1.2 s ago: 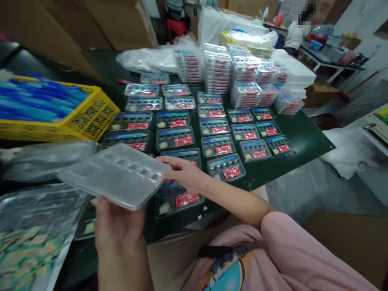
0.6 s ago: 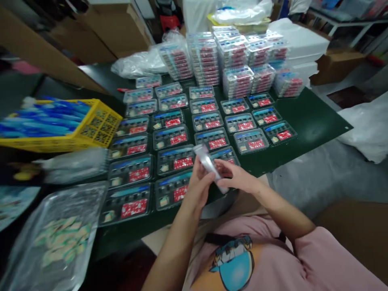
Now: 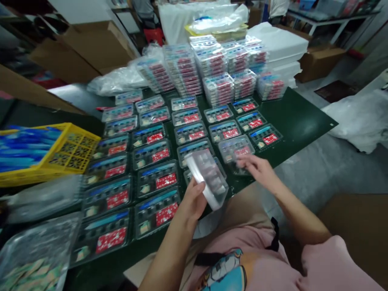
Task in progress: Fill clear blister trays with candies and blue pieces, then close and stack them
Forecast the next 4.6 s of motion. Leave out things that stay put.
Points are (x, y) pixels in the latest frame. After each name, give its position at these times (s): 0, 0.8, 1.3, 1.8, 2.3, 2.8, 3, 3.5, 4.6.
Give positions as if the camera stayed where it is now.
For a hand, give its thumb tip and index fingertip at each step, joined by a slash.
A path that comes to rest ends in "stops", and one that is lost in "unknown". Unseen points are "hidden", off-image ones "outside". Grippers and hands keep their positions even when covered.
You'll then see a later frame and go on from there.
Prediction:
stack of clear plastic lids: (207, 178) (221, 168) (228, 168) (227, 169) (221, 161) (224, 161) (225, 161) (222, 154) (223, 153)
clear plastic lid: (238, 158) (263, 139) stops
clear plastic lid: hidden hidden hidden hidden (251, 113) (250, 120) stops
left hand: (204, 183)/(207, 167) (219, 169)/(219, 160) (232, 171)/(223, 154) (231, 174)/(221, 155) (217, 164)/(220, 155) (221, 162)/(222, 152) (223, 162)/(223, 152) (227, 154)/(216, 143) (225, 150)/(218, 141)
right hand: (247, 163)/(239, 157) (269, 150)/(265, 136) (248, 167)/(245, 141) (235, 188)/(224, 158) (263, 122)/(253, 115) (253, 128)/(248, 119) (251, 129)/(248, 121) (229, 169)/(217, 146) (227, 161)/(219, 145)

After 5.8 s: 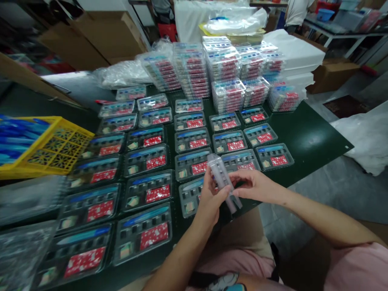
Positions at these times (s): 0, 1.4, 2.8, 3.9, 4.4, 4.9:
stack of clear plastic lids: (224, 183) (219, 184) (214, 182) (213, 167) (92, 185) (15, 205)
left hand: (230, 184)/(213, 164) (230, 196)/(205, 170) (218, 188)/(213, 176) (205, 176)/(200, 168) (35, 207)/(24, 213) outside
right hand: (233, 195)/(222, 179) (231, 197)/(221, 188) (220, 193)/(212, 190) (227, 173)/(217, 167) unknown

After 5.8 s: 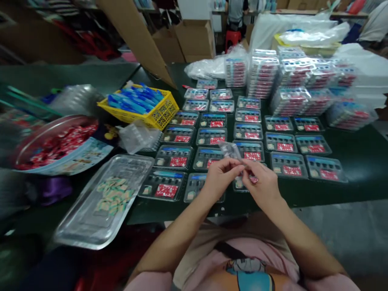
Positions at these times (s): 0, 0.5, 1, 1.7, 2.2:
clear plastic lid: (233, 158) (283, 150) (316, 111) (306, 119) (307, 120)
clear plastic lid: hidden (258, 144) (253, 138) (262, 139) (263, 141)
left hand: (246, 171)/(245, 169) (252, 156)/(249, 160) (248, 142)/(243, 145) (256, 141)/(250, 144) (258, 143)/(251, 146)
right hand: (246, 169)/(239, 161) (289, 152)/(284, 144) (326, 114)/(320, 118) (312, 125)/(307, 125) (299, 125)/(300, 120)

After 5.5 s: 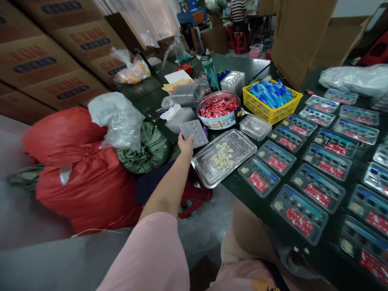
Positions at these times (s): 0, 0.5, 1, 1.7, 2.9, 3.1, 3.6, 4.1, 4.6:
filled blister tray: (299, 213) (299, 213) (299, 213) (300, 209) outside outside outside outside outside

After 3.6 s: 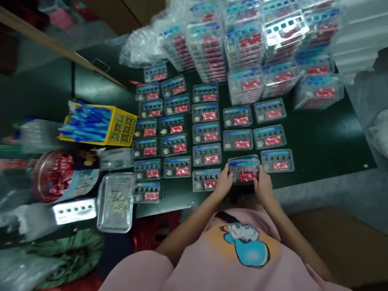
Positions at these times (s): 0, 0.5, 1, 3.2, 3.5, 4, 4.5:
filled blister tray: (244, 169) (256, 168) (282, 158) hidden (322, 45) (325, 48) (325, 48)
filled blister tray: (249, 170) (258, 176) hidden hidden hidden hidden hidden
left hand: (234, 173)/(229, 162) (251, 171)/(243, 163) (277, 159)/(271, 154) unknown
right hand: (254, 177)/(258, 165) (273, 173)/(276, 158) (297, 155)/(295, 151) unknown

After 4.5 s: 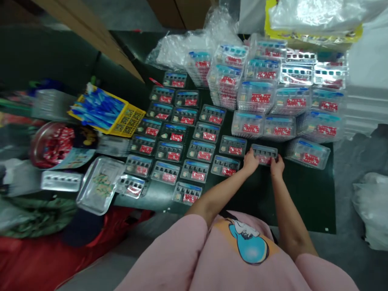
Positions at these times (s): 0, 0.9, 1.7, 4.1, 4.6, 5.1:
clear plastic lid: (264, 154) (230, 169) (238, 155) (226, 173) (284, 122) (289, 116)
filled blister tray: (264, 155) (230, 169) (238, 156) (226, 174) (284, 122) (289, 116)
filled blister tray: (233, 146) (233, 146) (238, 160) hidden hidden hidden
left hand: (257, 157)/(252, 147) (218, 168)/(217, 160) (226, 154)/(226, 149) (205, 173)/(209, 166) unknown
right hand: (272, 156)/(276, 153) (239, 170)/(242, 164) (248, 155)/(248, 152) (240, 177)/(245, 168) (305, 121)/(299, 126) (317, 122)/(305, 122)

